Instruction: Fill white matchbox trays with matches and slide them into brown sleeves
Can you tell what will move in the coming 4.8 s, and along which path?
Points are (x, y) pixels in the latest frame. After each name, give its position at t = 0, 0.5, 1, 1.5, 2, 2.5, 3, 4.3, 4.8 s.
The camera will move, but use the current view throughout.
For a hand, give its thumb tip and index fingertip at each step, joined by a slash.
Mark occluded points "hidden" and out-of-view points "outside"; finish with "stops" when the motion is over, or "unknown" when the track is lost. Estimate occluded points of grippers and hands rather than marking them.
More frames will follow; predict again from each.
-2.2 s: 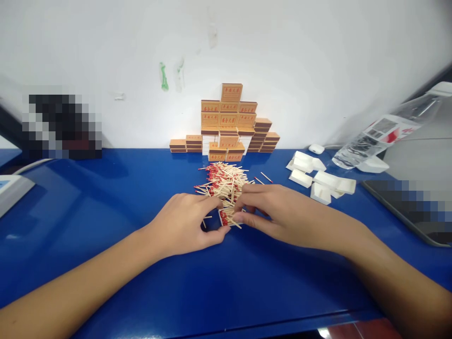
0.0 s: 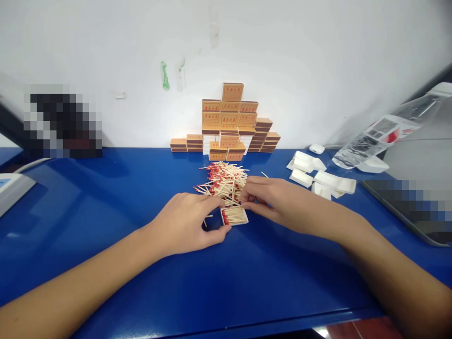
white matchbox tray: (234, 217) (235, 218) (240, 231) (235, 220) (231, 209) (233, 211) (233, 212) (233, 217) (233, 216)
left hand: (225, 224)/(224, 211) (225, 228)/(224, 214) (229, 242)/(226, 229) (227, 228)/(222, 217) (224, 217)/(222, 204) (226, 221)/(223, 208) (230, 221)/(232, 198) (225, 224)/(224, 214) (226, 224)/(222, 215)
right hand: (244, 204)/(250, 209) (242, 199)/(245, 205) (234, 203)/(237, 204) (244, 194)/(249, 199) (250, 197)/(255, 201) (245, 202)/(247, 208) (256, 203)/(257, 205) (236, 212)/(237, 215) (236, 217)/(242, 220)

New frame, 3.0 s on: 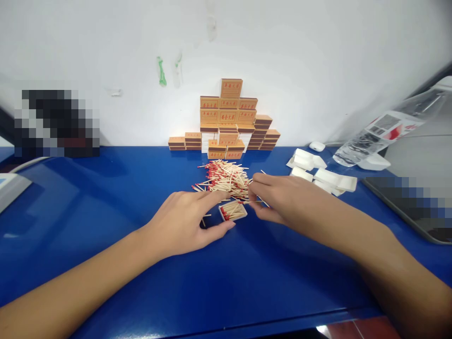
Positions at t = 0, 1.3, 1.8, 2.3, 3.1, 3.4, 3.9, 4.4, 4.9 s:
left hand: (229, 220)/(231, 196) (225, 223)/(223, 213) stops
right hand: (256, 202)/(257, 203) (235, 211)/(237, 213) (236, 215)/(241, 219) (238, 215)/(240, 223) (239, 214)/(239, 221) (236, 213)/(239, 218) (247, 198)/(251, 204) (255, 199)/(260, 201) (261, 196)/(266, 202)

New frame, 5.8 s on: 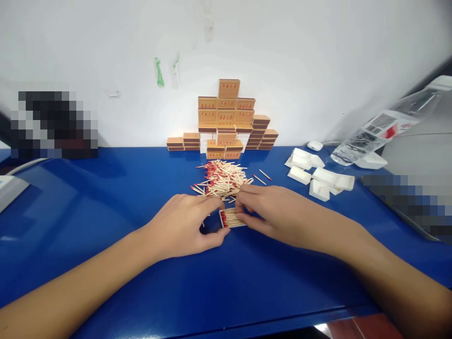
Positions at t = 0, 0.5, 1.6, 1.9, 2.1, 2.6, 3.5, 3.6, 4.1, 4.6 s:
red-tipped match: hidden hidden hidden hidden hidden hidden (256, 204) (249, 202) (245, 199) (234, 209)
right hand: (242, 214)/(247, 219) (244, 196)/(250, 200) (253, 202)/(260, 206) (245, 201)/(254, 207) (237, 216)/(246, 220) (250, 201)/(256, 207) (265, 201)/(267, 205) (260, 201)/(264, 205) (253, 197)/(259, 202) (246, 208)/(252, 213)

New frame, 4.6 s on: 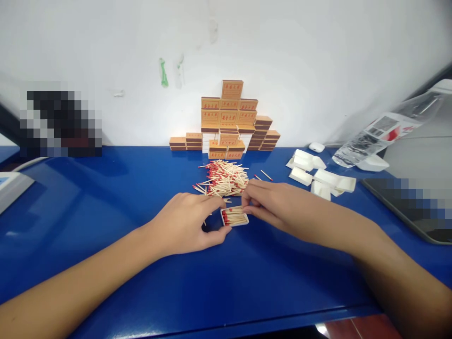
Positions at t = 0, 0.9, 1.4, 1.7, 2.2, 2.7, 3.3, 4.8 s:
white matchbox tray: (234, 217) (223, 186) (212, 171) (215, 173) (235, 216) (234, 219) stops
red-tipped match: hidden (207, 216) (199, 217) (224, 215) (234, 211) hidden hidden hidden
left hand: (226, 225)/(223, 213) (216, 197)/(210, 184) (207, 180)/(200, 171) (211, 185)/(203, 174) (225, 225)/(225, 212) (224, 228)/(223, 216) (223, 231)/(220, 219) (224, 231)/(222, 218)
right hand: (247, 208)/(253, 213) (243, 185)/(244, 190) (209, 221)/(211, 218) (234, 210)/(239, 216) (245, 209)/(253, 216) (244, 217)/(252, 223) (242, 219)/(248, 224) (241, 211)/(248, 215)

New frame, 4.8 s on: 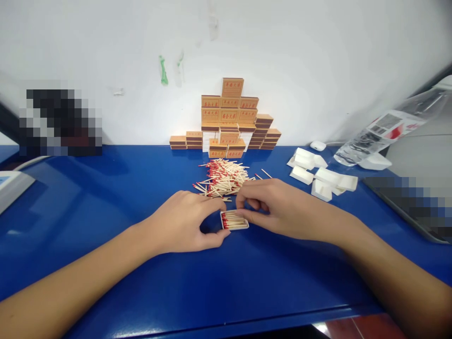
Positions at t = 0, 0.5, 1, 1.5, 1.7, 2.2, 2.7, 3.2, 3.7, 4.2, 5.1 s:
white matchbox tray: (235, 220) (244, 243) (237, 227) (234, 219) stops
small bunch of red-tipped matches: hidden (217, 200) (234, 203) (240, 204) (241, 203) (244, 201) (233, 206) (229, 211) hidden hidden hidden
left hand: (225, 230)/(222, 217) (231, 256)/(224, 241) (227, 239)/(221, 225) (225, 229)/(219, 216) stops
right hand: (241, 209)/(249, 214) (224, 202)/(229, 203) (239, 203)/(248, 206) (245, 204)/(254, 208) (244, 203)/(255, 208) (247, 201)/(259, 208) (241, 206)/(249, 212) (237, 210)/(243, 215) (242, 205)/(247, 213) (247, 204)/(256, 203) (235, 215)/(237, 219)

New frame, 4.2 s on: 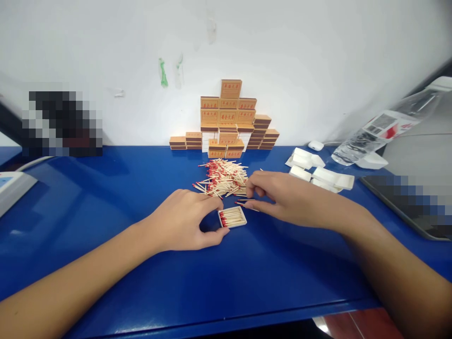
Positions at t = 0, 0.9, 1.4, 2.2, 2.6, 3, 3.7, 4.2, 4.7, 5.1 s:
white matchbox tray: (232, 218) (231, 219) (231, 220) (232, 219) (231, 219) (231, 219) (232, 217) (218, 175) (217, 172) (219, 170)
brown matchbox sleeve: (273, 132) (273, 132) (273, 132) (273, 132) (273, 132) (273, 132) (273, 132) (282, 128) (240, 163) (242, 158)
left hand: (223, 228)/(218, 215) (224, 228)/(218, 216) (224, 228)/(219, 216) (224, 229)/(218, 218) (224, 228)/(219, 216) (223, 228)/(218, 217) (221, 227)/(220, 213) (213, 186)/(209, 176) (212, 183)/(211, 168) (213, 182)/(212, 168)
right hand: (245, 203)/(254, 202) (234, 214)/(236, 218) (232, 218)/(236, 218) (232, 215)/(237, 216) (231, 216)/(236, 217) (233, 214)/(237, 215) (276, 128)/(278, 137) (287, 125)/(293, 137) (247, 162)/(258, 178) (251, 160)/(246, 157)

